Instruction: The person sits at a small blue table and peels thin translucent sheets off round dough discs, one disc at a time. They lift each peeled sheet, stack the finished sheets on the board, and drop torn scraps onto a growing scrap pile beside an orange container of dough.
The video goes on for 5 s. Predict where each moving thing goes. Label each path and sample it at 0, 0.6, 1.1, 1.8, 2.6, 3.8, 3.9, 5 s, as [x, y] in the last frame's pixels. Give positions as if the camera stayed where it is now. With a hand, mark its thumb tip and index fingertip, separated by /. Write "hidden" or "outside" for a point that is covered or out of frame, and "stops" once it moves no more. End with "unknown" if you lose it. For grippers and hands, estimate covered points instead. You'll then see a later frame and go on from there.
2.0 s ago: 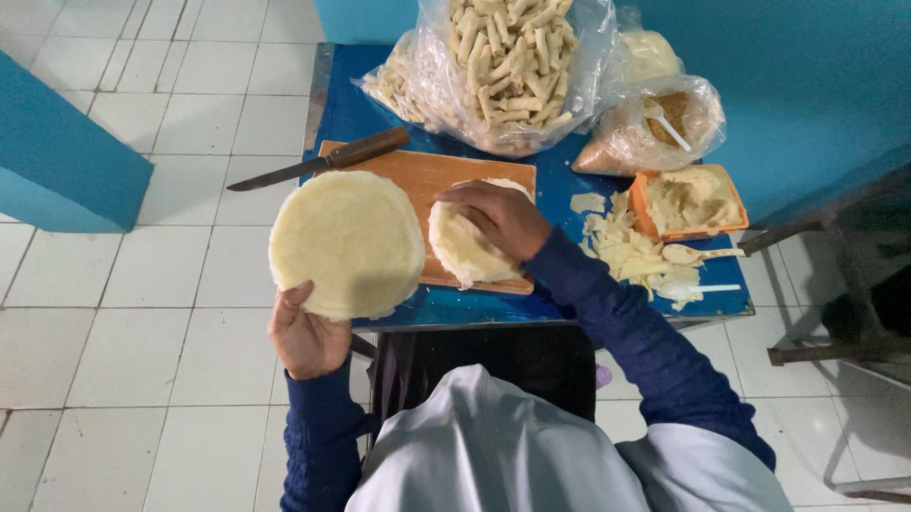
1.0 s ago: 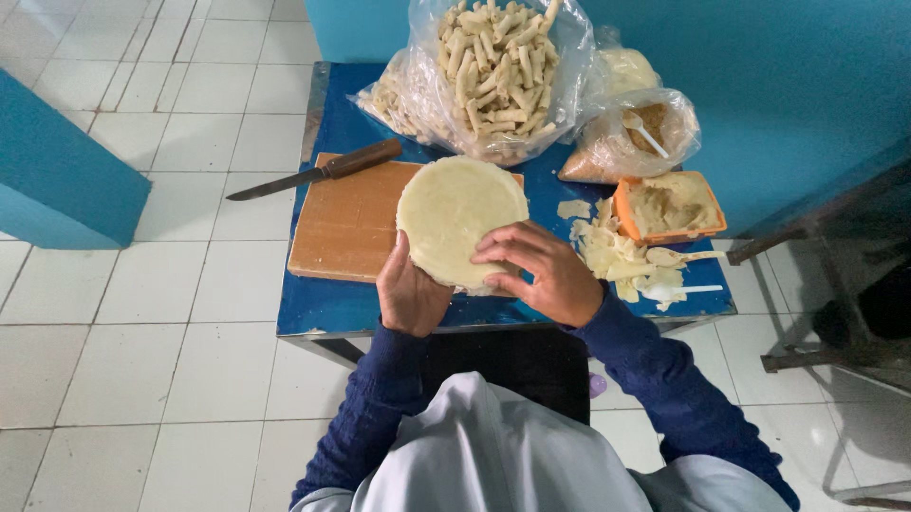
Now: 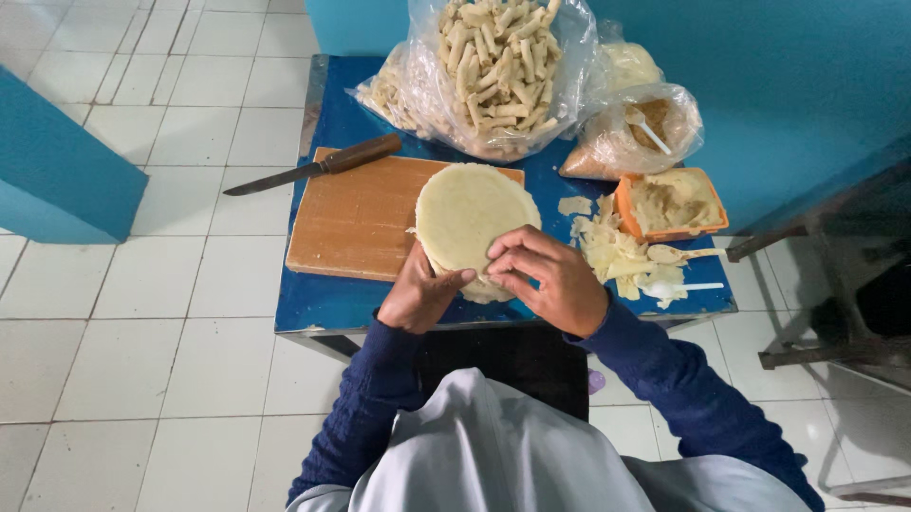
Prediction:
stack of round dough wrappers: [475, 223] [484, 245] [495, 264] [491, 285] [455, 277] [326, 272] [325, 272] [400, 211]
thin round dough sheet: hidden [484, 216] [492, 223] [494, 240] [549, 196] [479, 232] stops
left hand: [473, 276]/[463, 211] [472, 282]/[471, 217] [466, 286]/[476, 229] [460, 295]/[477, 247] [403, 299]/[424, 257] [283, 315]/[280, 264] [283, 316]/[279, 266] [381, 260]/[372, 210]
right hand: [493, 280]/[493, 271] [518, 239]/[516, 243] [485, 267]/[480, 251] [474, 258]/[493, 226] [566, 153]/[576, 152] [477, 200]/[485, 186] [488, 212]/[480, 182] [479, 206]/[479, 189]

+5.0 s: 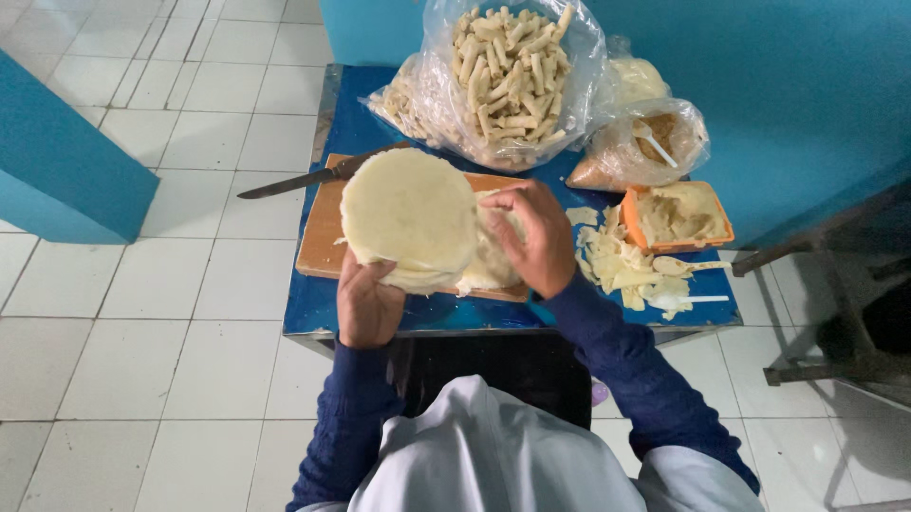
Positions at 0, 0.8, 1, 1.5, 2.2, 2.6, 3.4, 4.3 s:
stack of round dough wrappers: [408, 218] [466, 241] [462, 249] [472, 264] [366, 268] [326, 264] [333, 261] [358, 246]
thin round dough sheet: hidden [468, 222] [472, 223] [507, 197] [528, 177] [484, 243] stops
left hand: [389, 266]/[380, 216] [450, 282]/[436, 216] [454, 287]/[441, 219] [442, 301]/[444, 237] [326, 309]/[322, 263] [292, 310]/[282, 265] [299, 306]/[289, 259] [328, 294]/[315, 247]
right hand: [486, 214]/[487, 198] [488, 202]/[482, 205] [456, 245]/[474, 221] [495, 195]/[508, 198] [519, 178]/[535, 167] [473, 213]/[483, 198] [459, 273]/[469, 261] [448, 279]/[442, 225]

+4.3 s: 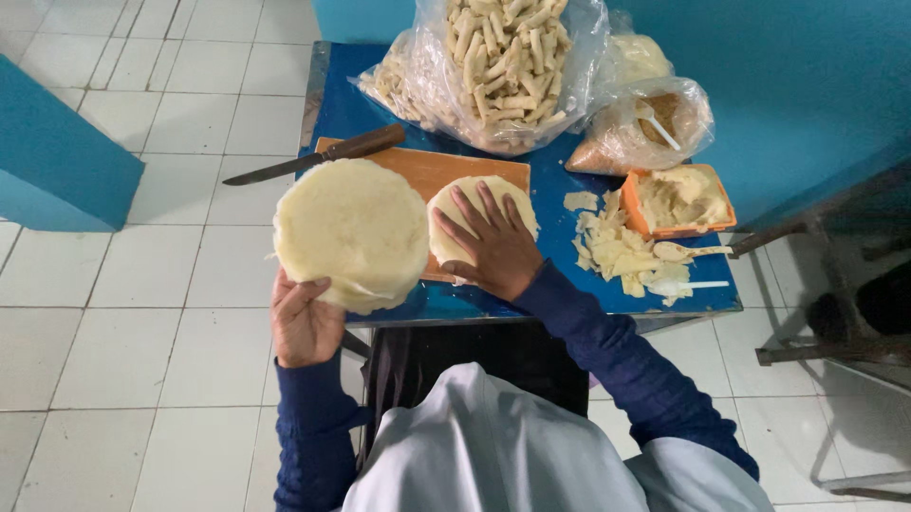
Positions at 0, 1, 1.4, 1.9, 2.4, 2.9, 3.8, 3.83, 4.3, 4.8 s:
stack of round dough wrappers: [352, 233] [461, 228] [461, 236] [435, 239] [348, 212] [347, 221] stops
thin round dough sheet: hidden [466, 204] [469, 203] [517, 170] [560, 178] [534, 216] [537, 243] [537, 242] [540, 271] [538, 290]
left hand: [322, 283]/[308, 234] [439, 257]/[439, 207] [439, 261]/[439, 205] [390, 266]/[392, 213] [339, 240]/[307, 196] [491, 234]/[528, 218] [517, 272]/[550, 267] [518, 273]/[551, 267] [504, 269]/[532, 254] [512, 292]/[529, 259]
right hand: [444, 266]/[438, 210] [492, 204]/[487, 203] [464, 223]/[483, 213] [548, 128]/[553, 120] [583, 139]/[565, 131] [547, 254]/[545, 231] [535, 287]/[543, 275] [535, 286]/[544, 275] [582, 260]/[581, 257] [552, 263]/[560, 250]

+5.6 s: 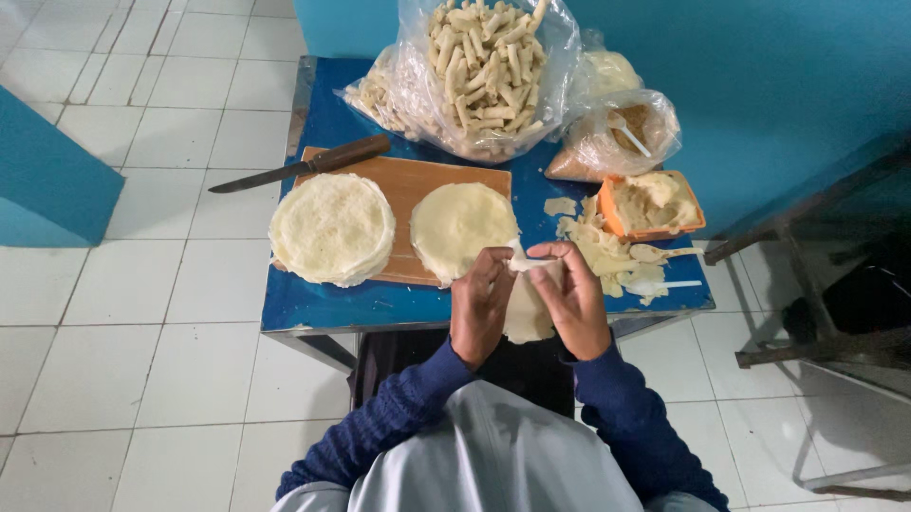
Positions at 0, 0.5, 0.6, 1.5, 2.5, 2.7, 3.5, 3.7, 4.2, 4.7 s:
thin round dough sheet: [525, 292] [523, 277] [521, 271] [518, 285] [566, 213] [516, 231] [467, 228] [465, 231] [459, 239] [481, 257]
thin round dough sheet: hidden hidden hidden [491, 300] [304, 297] [269, 309] [280, 299] [281, 299] [301, 297] [420, 249]
left hand: [515, 270]/[512, 259] [491, 271]/[492, 273] [498, 268]/[496, 275] [466, 262]/[457, 276] [271, 274]/[298, 261] [223, 275]/[257, 271] [241, 280]/[278, 270] [242, 278]/[279, 266] [276, 272]/[306, 254] [435, 214]/[429, 228]
right hand: [533, 267]/[536, 252] [559, 236]/[558, 245] [547, 246]/[548, 253] [535, 252]/[552, 252] [567, 180]/[576, 172] [508, 205]/[513, 199] [493, 213]/[471, 174] [484, 209]/[466, 184] [437, 207]/[439, 203] [469, 230]/[432, 186]

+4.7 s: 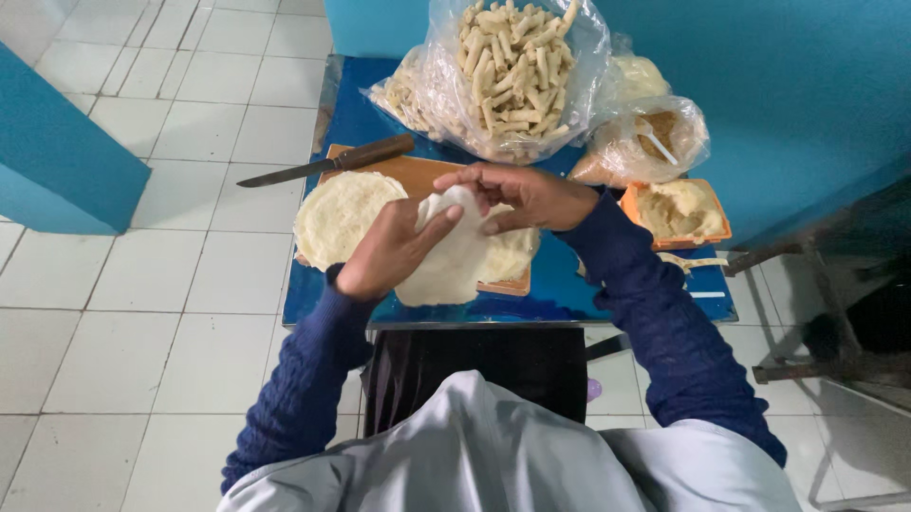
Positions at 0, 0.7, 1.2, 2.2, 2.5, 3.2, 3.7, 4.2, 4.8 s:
stack of round dough wrappers: [347, 220] [347, 220] [347, 220] [357, 223] [378, 211] [528, 278] [536, 295] [535, 294] [539, 303]
thin round dough sheet: [446, 249] [484, 220] [486, 231] stops
left hand: [455, 215]/[448, 228] [453, 258]/[466, 240] [456, 278]/[460, 252] [326, 204]/[301, 194] [323, 200]/[338, 180] [502, 296]/[501, 252] [514, 308]/[509, 265] [514, 314]/[509, 271] [516, 313]/[511, 280]
right hand: [488, 232]/[452, 187] [521, 245]/[506, 235] [535, 264]/[510, 252] [392, 258]/[388, 248] [434, 255]/[433, 243] [529, 292]/[528, 291] [539, 297]/[529, 305] [530, 307]/[532, 308] [538, 312]/[534, 314]

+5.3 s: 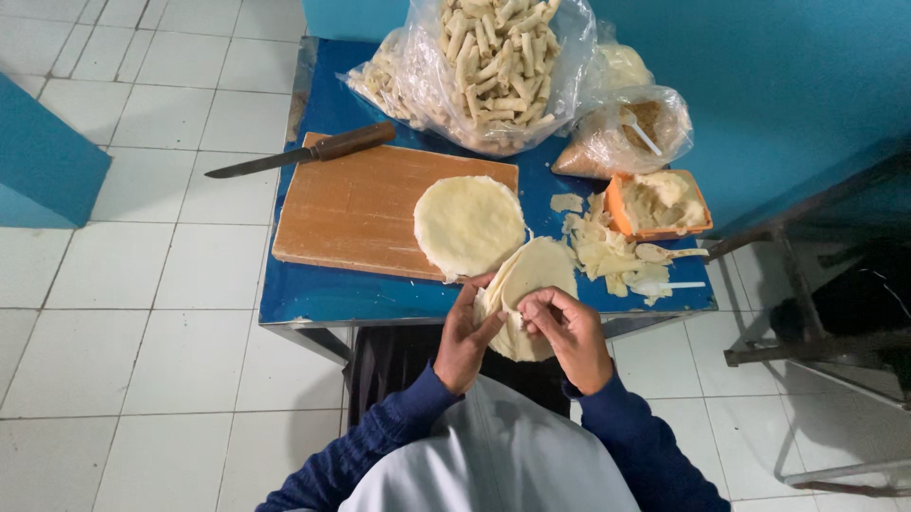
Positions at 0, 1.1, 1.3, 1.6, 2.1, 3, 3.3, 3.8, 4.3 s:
stack of round dough wrappers: [528, 299] [452, 277] [419, 263] [332, 213] [332, 223] stops
thin yellowish dough sheet: hidden [542, 256] [532, 231] [620, 189] [539, 258] [513, 289] [509, 289] stops
left hand: [507, 315]/[500, 277] [407, 265]/[410, 227] [363, 255]/[367, 214] [290, 224]/[277, 190] [504, 274]/[515, 263] [499, 293]/[509, 291] [502, 303]/[507, 288] [497, 300]/[510, 285] [496, 316]/[500, 282]
right hand: [529, 305]/[520, 309] [592, 217]/[579, 204] [597, 191]/[582, 184] [658, 148]/[654, 150] [541, 211]/[537, 216] [527, 304]/[527, 298] [535, 297]/[527, 301] [516, 311]/[521, 310] [531, 294]/[522, 297]

